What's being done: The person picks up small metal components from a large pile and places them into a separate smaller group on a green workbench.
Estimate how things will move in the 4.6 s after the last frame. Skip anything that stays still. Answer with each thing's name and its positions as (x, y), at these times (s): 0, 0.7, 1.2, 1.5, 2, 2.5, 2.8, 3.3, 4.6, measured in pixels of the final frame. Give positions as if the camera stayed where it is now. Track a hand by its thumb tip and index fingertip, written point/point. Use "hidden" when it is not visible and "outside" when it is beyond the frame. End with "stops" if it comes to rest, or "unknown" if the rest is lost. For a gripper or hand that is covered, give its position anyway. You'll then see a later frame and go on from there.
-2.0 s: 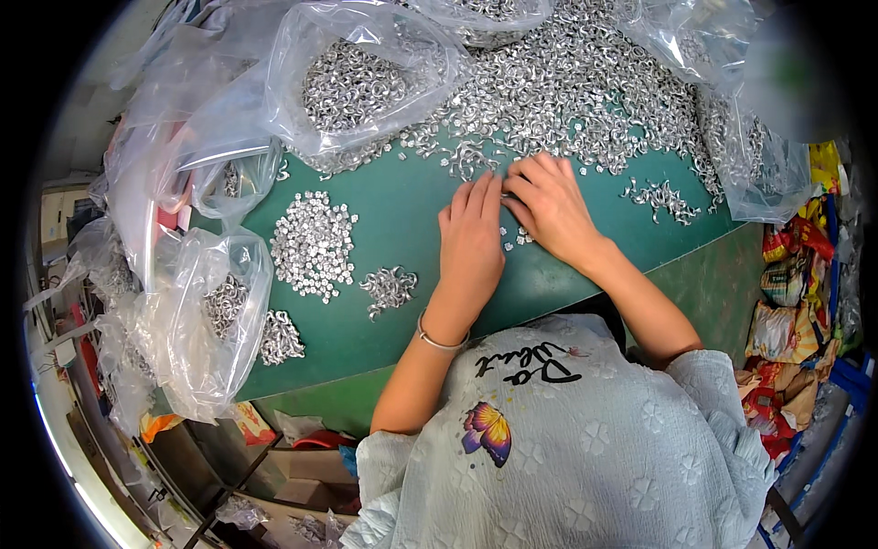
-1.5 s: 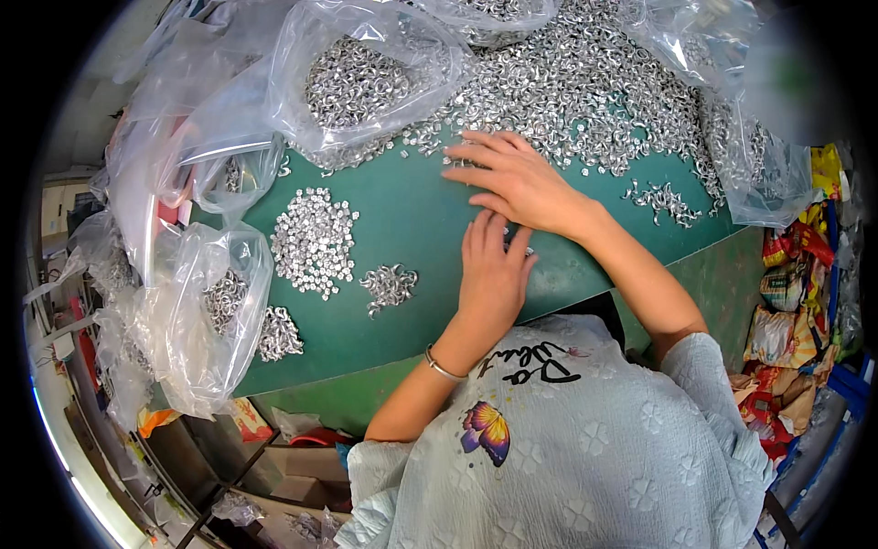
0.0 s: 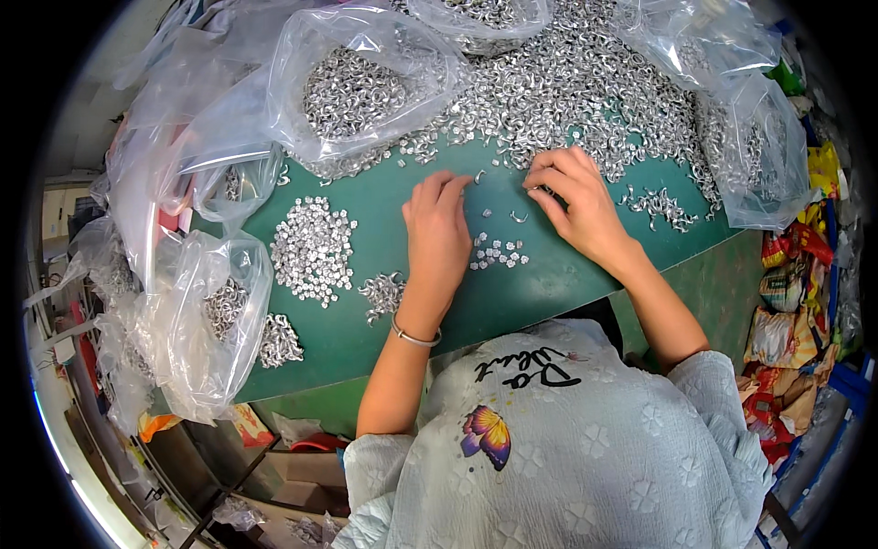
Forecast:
curved silver metal piece: hidden (449, 215) (449, 215) (445, 216) (444, 218) (439, 216) (441, 217) (442, 226) (378, 257)
curved silver metal piece: (519, 217) (513, 201) (458, 212) (462, 207) (457, 212) (459, 211) (457, 213) (451, 222) hidden
left hand: (459, 198)/(469, 178) (440, 231)/(437, 194) (398, 266)/(386, 236) (444, 225)/(437, 206) (436, 233)/(426, 224) (434, 234)/(428, 231) (440, 236)/(430, 228) (434, 230)/(428, 228) (379, 266)/(375, 248)
right hand: (527, 197)/(525, 189) (514, 210)/(511, 197) (473, 214)/(460, 194) (472, 213)/(465, 199) (467, 219)/(455, 203) (466, 217)/(456, 207) (458, 224)/(445, 208) (456, 229)/(450, 216) (446, 245)/(430, 236)

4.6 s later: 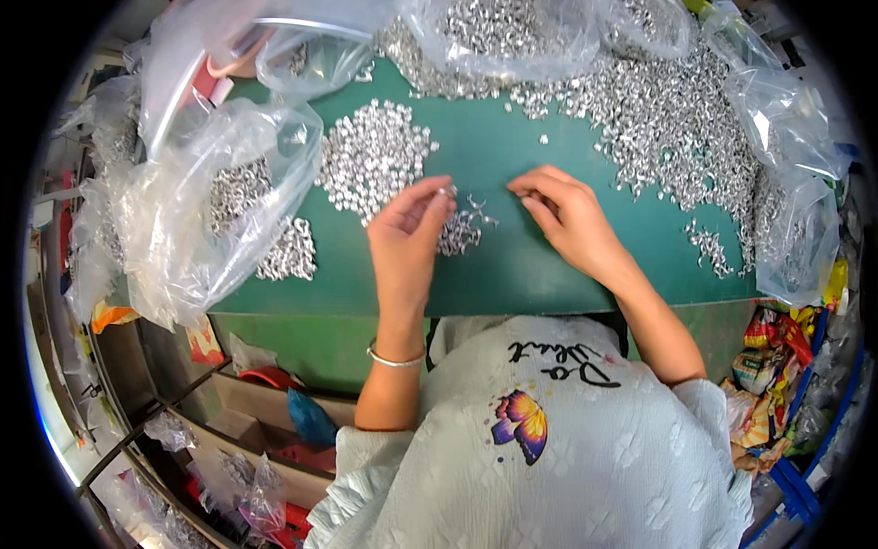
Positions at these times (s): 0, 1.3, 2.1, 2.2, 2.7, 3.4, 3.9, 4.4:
left hand: (449, 201)/(450, 181) (560, 240)/(567, 201) (577, 253)/(597, 230) (582, 256)/(601, 232) (583, 164)/(595, 135) (552, 158)/(553, 118) (600, 151)/(613, 117) (599, 135)/(608, 93)
right hand: (522, 206)/(510, 191) (661, 234)/(674, 229) (689, 252)/(714, 238) (680, 244)/(707, 225) (600, 157)/(620, 123) (651, 144)/(658, 125) (627, 119)/(646, 93) (609, 133)/(624, 92)

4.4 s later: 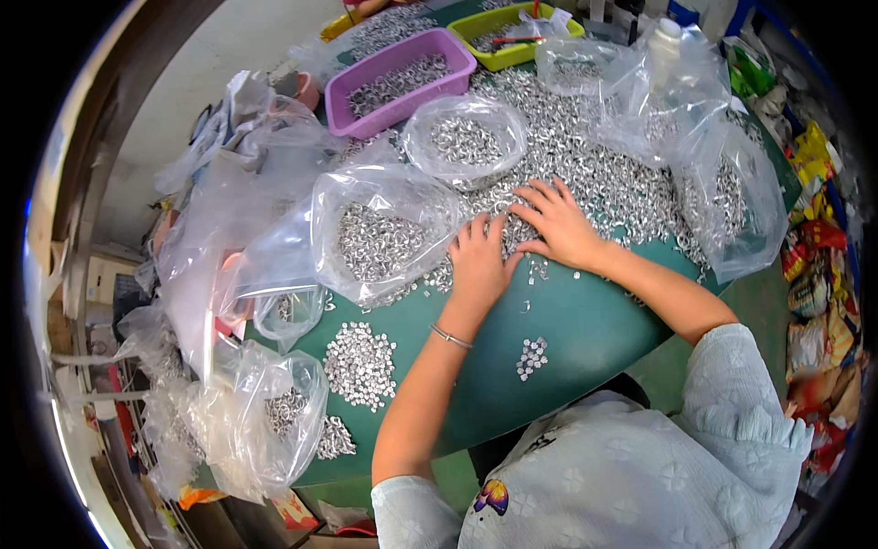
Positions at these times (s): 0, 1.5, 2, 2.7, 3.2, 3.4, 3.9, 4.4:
left hand: (514, 254)/(501, 216) (517, 320)/(516, 300) (505, 315)/(505, 305) (518, 327)/(519, 313) (522, 317)/(519, 300) (504, 322)/(502, 308) (486, 318)/(488, 307) (477, 322)/(484, 306)
right hand: (520, 247)/(511, 206) (542, 283)/(543, 271) (534, 264)/(533, 255) (538, 284)/(535, 275) (532, 259)/(532, 253) (528, 268)/(531, 259) (517, 260)/(516, 251) (777, 209)/(780, 209)

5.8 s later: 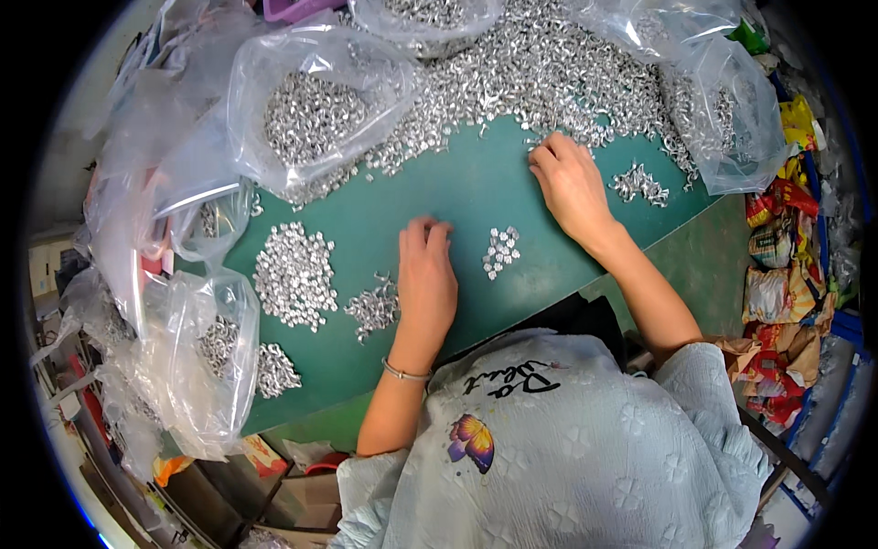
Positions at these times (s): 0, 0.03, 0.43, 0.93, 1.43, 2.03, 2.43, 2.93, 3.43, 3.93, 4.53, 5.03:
small group of flat silver pieces: (501, 251) (501, 251) (501, 251) (501, 251) (503, 248) (391, 257) (330, 263) (353, 241) (333, 244) hidden hidden hidden
left hand: (446, 241)/(447, 225) (445, 241)/(448, 226) (464, 236)/(460, 216) (458, 251)/(455, 233) (506, 262)/(496, 230) (412, 296)/(401, 273) (417, 305)/(414, 290) (408, 316)/(387, 295) (360, 260)/(350, 239) (406, 241)/(398, 215) (468, 228)/(464, 211) (397, 243)/(393, 229)
right hand: (537, 171)/(534, 164) (535, 172)/(531, 166) (511, 196)/(505, 188) (489, 217)/(485, 204) (483, 205)/(475, 195) (451, 274)/(424, 231) (333, 265)/(310, 249) (407, 208)/(380, 189) (472, 192)/(448, 166) (501, 179)/(488, 154) (489, 202)/(482, 191) (479, 185)/(472, 149)

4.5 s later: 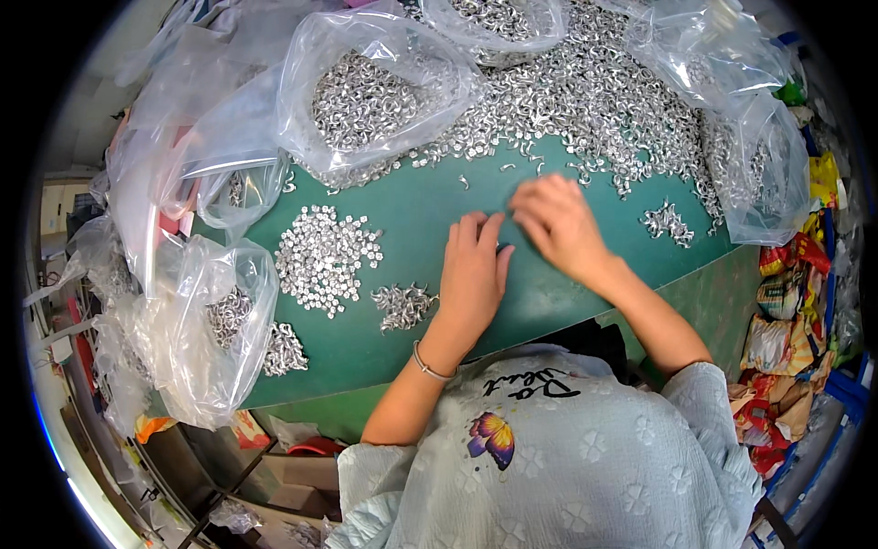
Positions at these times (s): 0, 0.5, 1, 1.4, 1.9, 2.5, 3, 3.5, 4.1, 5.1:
left hand: (500, 239)/(499, 222) (427, 244)/(426, 229) (481, 222)/(486, 188) (503, 234)/(513, 209) (513, 276)/(523, 262) (523, 195)/(521, 187) (514, 202)/(528, 186) (508, 234)/(522, 212) (543, 228)/(554, 208) (527, 268)/(535, 237)
right hand: (524, 218)/(519, 206) (516, 199)/(515, 163) (521, 228)/(506, 194) (564, 204)/(559, 168) (578, 191)/(576, 167) (588, 206)/(588, 192) (573, 208)/(571, 199) (567, 228)/(571, 216) (575, 221)/(573, 200) (556, 210)/(560, 207)

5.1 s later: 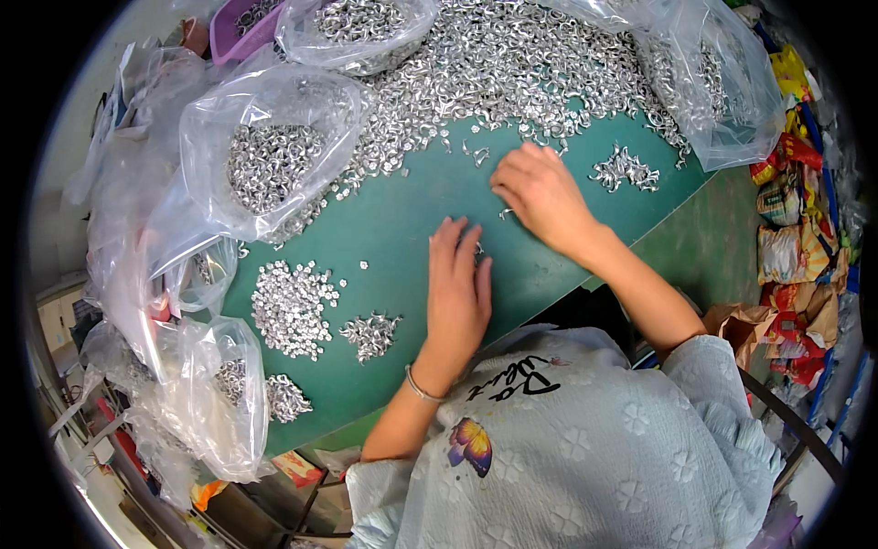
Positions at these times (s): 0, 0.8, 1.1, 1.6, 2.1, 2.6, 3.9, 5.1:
left hand: (482, 262)/(478, 230) (448, 242)/(452, 222) (478, 249)/(485, 219) (491, 279)/(503, 247) (459, 197)/(474, 164) (474, 202)/(477, 167) (413, 235)/(406, 217) (465, 260)/(458, 242)
right hand: (497, 193)/(501, 188) (481, 229)/(475, 209) (502, 231)/(492, 209) (481, 192)/(473, 176) (537, 169)/(531, 146) (547, 166)/(546, 149) (459, 197)/(449, 180) (456, 202)/(456, 186)

